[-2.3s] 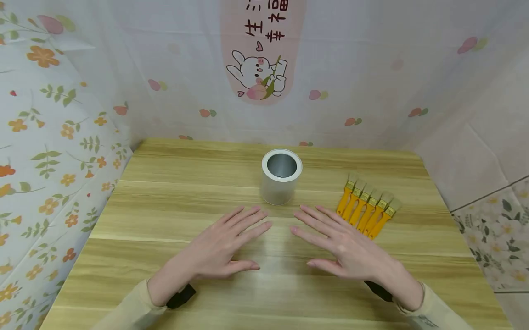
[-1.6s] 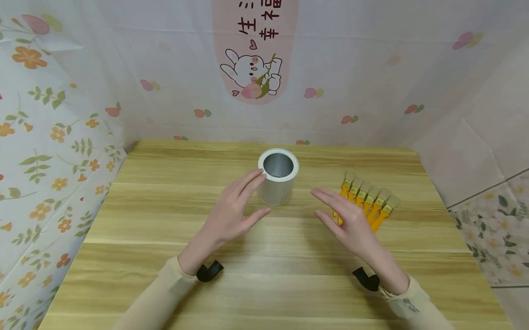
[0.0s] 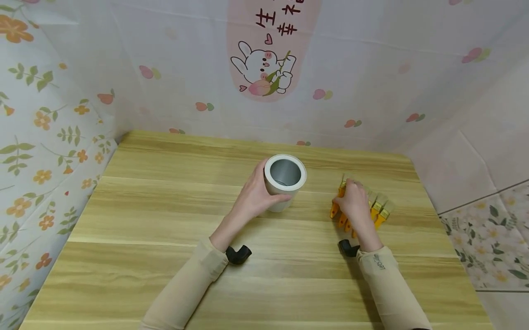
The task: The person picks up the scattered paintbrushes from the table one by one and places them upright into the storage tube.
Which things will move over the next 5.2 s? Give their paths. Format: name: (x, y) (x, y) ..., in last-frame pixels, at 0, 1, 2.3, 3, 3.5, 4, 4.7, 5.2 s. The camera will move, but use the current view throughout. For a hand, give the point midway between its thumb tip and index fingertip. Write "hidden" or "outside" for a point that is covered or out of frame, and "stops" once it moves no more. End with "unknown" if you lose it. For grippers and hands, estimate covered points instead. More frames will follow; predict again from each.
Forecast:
white cylindrical storage tube: (283, 182) (291, 197) (299, 206) stops
orange-handled paintbrush: (339, 195) (359, 162) (312, 189) (294, 198) stops
orange-handled paintbrush: (344, 217) (344, 217) (344, 217) (344, 217) (344, 217) (357, 203) (351, 200) (349, 200)
left hand: (283, 178) (289, 195) (296, 204) stops
right hand: (344, 190) (359, 158) (316, 184) (341, 175) (361, 180) (361, 189) (354, 193) (352, 192)

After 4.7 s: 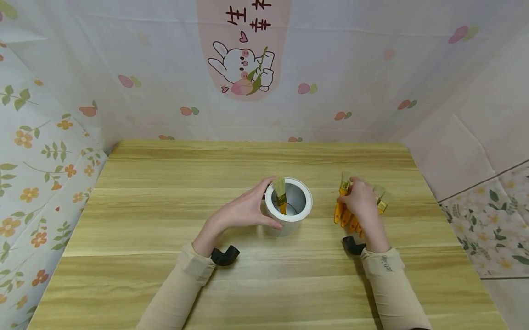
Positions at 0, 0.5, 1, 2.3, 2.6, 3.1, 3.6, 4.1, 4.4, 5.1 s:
orange-handled paintbrush: (341, 196) (341, 196) (348, 177) (319, 178) (310, 185) (291, 196) stops
orange-handled paintbrush: (347, 214) (347, 214) (347, 214) (347, 214) (347, 214) (347, 214) (347, 214) (347, 214) (353, 201) (350, 200)
right hand: (349, 188) (347, 187) (353, 171) (328, 178) (319, 181) (311, 186) (342, 168) (360, 172) (362, 179) (357, 191)

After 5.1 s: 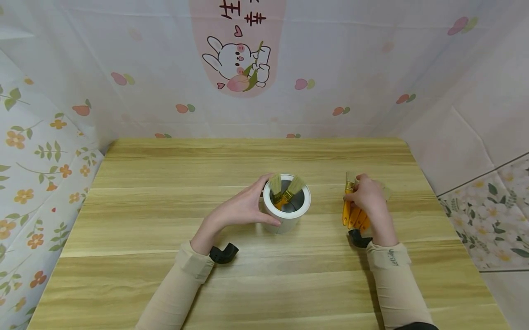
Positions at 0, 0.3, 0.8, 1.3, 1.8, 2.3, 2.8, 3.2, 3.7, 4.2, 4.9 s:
orange-handled paintbrush: (348, 197) (345, 197) (344, 182) (355, 163) (349, 166) (322, 174) (307, 185) (285, 196) stops
orange-handled paintbrush: (355, 213) (355, 213) (355, 213) (355, 213) (355, 213) (355, 213) (355, 213) (355, 213) (355, 213) (355, 213) (359, 203)
right hand: (355, 187) (351, 187) (349, 175) (363, 157) (359, 162) (333, 173) (318, 186) (322, 184) (352, 166) (369, 163) (373, 177)

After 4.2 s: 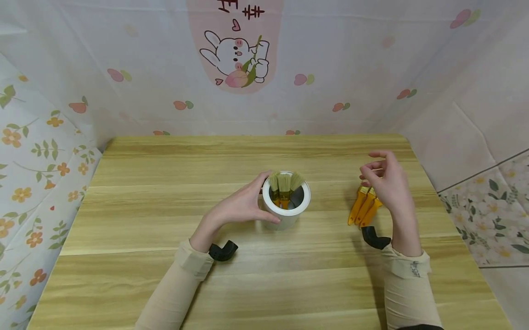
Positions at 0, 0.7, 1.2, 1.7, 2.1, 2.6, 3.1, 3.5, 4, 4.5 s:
orange-handled paintbrush: (360, 201) (359, 200) (358, 198) (352, 197) (350, 185) (359, 164) (363, 163) (341, 169) (313, 179) (296, 194)
right hand: (369, 159) (373, 174) (368, 184) (360, 186) (359, 172) (370, 153) (377, 155) (354, 164) (329, 171) (321, 178)

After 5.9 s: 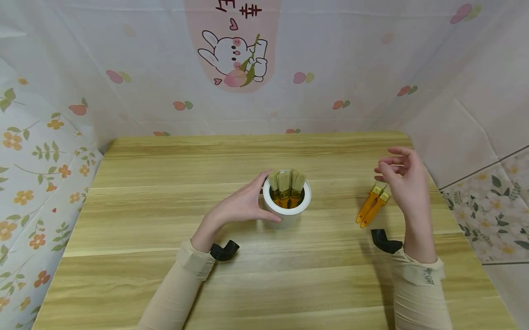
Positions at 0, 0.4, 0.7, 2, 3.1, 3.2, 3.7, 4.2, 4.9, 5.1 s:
orange-handled paintbrush: (370, 201) (370, 201) (372, 201) (361, 196) (349, 160) (340, 162) (311, 178) (300, 191) (291, 194) (291, 194)
right hand: (388, 156) (390, 169) (388, 178) (369, 184) (356, 158) (347, 161) (320, 176) (312, 184) (347, 168) (363, 162)

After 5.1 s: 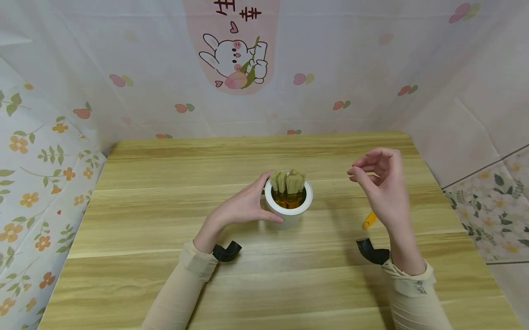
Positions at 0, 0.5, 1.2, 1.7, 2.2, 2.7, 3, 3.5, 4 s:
orange-handled paintbrush: (371, 218) (371, 218) (371, 218) (380, 205) (377, 203) (370, 197) (366, 177) (352, 164) (318, 170)
right hand: (363, 162) (400, 158) (400, 174) (400, 188) (389, 190) (385, 175) (378, 160) (368, 150) (330, 161)

